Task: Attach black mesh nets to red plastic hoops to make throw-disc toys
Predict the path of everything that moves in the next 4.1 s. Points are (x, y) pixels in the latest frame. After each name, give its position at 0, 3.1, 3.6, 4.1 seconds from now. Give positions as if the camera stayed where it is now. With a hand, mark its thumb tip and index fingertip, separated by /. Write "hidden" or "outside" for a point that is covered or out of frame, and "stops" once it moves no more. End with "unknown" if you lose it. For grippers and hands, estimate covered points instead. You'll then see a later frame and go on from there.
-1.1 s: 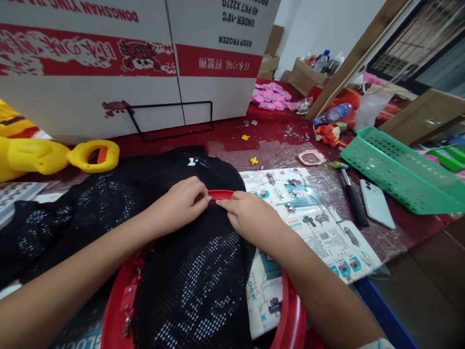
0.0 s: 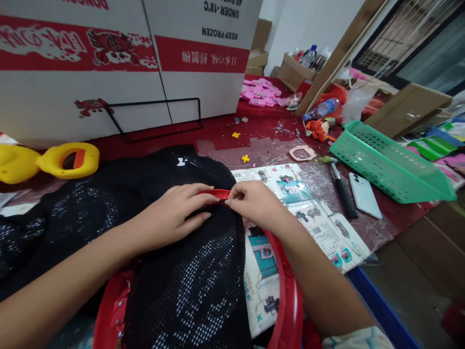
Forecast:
red plastic hoop: (200, 291) hidden hidden (216, 280)
black mesh net with white logo: (193, 283) hidden hidden (205, 292)

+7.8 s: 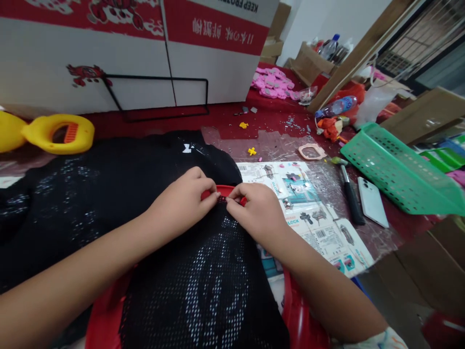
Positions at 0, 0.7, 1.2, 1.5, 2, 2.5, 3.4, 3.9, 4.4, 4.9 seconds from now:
red plastic hoop: (200, 289) (196, 287) (197, 278) (196, 278) (194, 281) (195, 282) (180, 284) (185, 285) stops
black mesh net with white logo: (207, 283) (203, 281) (206, 273) (206, 273) (206, 277) (207, 277) (193, 281) (198, 281) stops
left hand: (218, 192)/(214, 199) (222, 198)/(221, 202) (220, 189)/(212, 197) (218, 189)/(212, 196) (216, 192)/(212, 198) (216, 188)/(209, 196) (213, 185)/(215, 175) (219, 202)/(222, 196) (220, 191)/(217, 194) (218, 191)/(213, 195)
right hand: (230, 198)/(230, 204) (238, 207)/(226, 208) (237, 197)/(228, 201) (235, 197)/(228, 201) (234, 201)/(228, 203) (235, 199)/(226, 200) (223, 219)/(226, 212) (229, 220)/(226, 203) (236, 204)/(221, 200) (236, 201)/(223, 198)

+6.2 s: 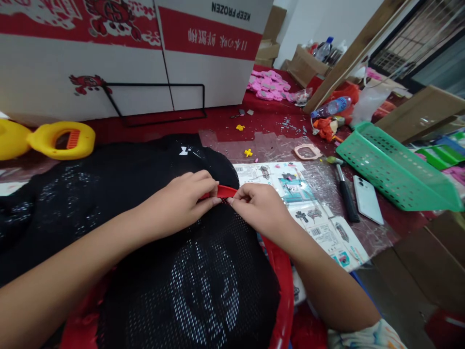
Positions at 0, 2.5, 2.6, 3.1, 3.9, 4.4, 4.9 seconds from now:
red plastic hoop: (180, 285) (212, 263) (215, 265) (211, 266) (205, 263) (202, 264) (199, 265)
black mesh net with white logo: (196, 281) (215, 269) (219, 271) (221, 267) (217, 264) (216, 266) (215, 267)
left hand: (222, 198)/(211, 202) (231, 185)/(228, 182) (225, 185)/(223, 187) (235, 191)/(226, 195) (229, 188)/(222, 194) stops
right hand: (233, 200)/(235, 206) (230, 218)/(227, 217) (242, 211)/(236, 210) (242, 196)/(241, 200) (243, 199)/(242, 202) (250, 193)/(246, 189) (251, 197)/(246, 195)

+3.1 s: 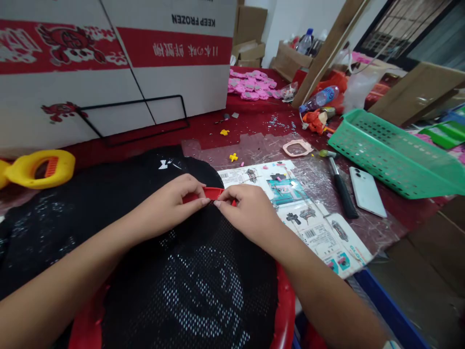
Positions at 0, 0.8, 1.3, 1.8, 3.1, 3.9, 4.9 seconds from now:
red plastic hoop: (185, 283) (179, 280) (176, 282) (174, 283) (180, 286) (181, 278) (181, 276)
left hand: (210, 198)/(204, 203) (206, 196)/(201, 202) (206, 196)/(202, 202) (207, 197)/(202, 203) (183, 198)/(175, 206) (212, 195)/(206, 201) (212, 195)/(206, 203)
right hand: (219, 202)/(219, 207) (221, 206)/(221, 209) (229, 198)/(224, 194) (230, 202)/(227, 201) (226, 218)/(235, 222) (226, 199)/(230, 204) (229, 198)/(232, 201)

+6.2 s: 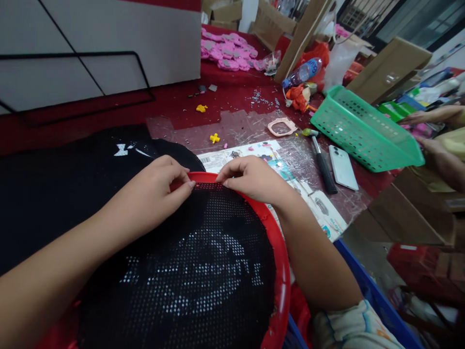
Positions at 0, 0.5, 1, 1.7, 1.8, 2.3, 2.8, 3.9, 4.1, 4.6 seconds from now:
left hand: (195, 181)/(191, 188) (195, 181)/(189, 189) (195, 181)/(190, 187) (195, 193)/(206, 186) (195, 193)/(204, 186) (194, 194)/(203, 187) (196, 193)/(206, 188) (189, 198)/(223, 189) (187, 198)/(224, 192) (188, 169)/(192, 147)
right hand: (228, 183)/(218, 184) (233, 183)/(219, 190) (226, 185)/(221, 192) (232, 192)/(237, 195) (233, 200)/(241, 200) (242, 186)/(246, 193) (233, 196)/(239, 199) (236, 188)/(237, 193) (236, 189)/(238, 193) (238, 178)/(239, 180)

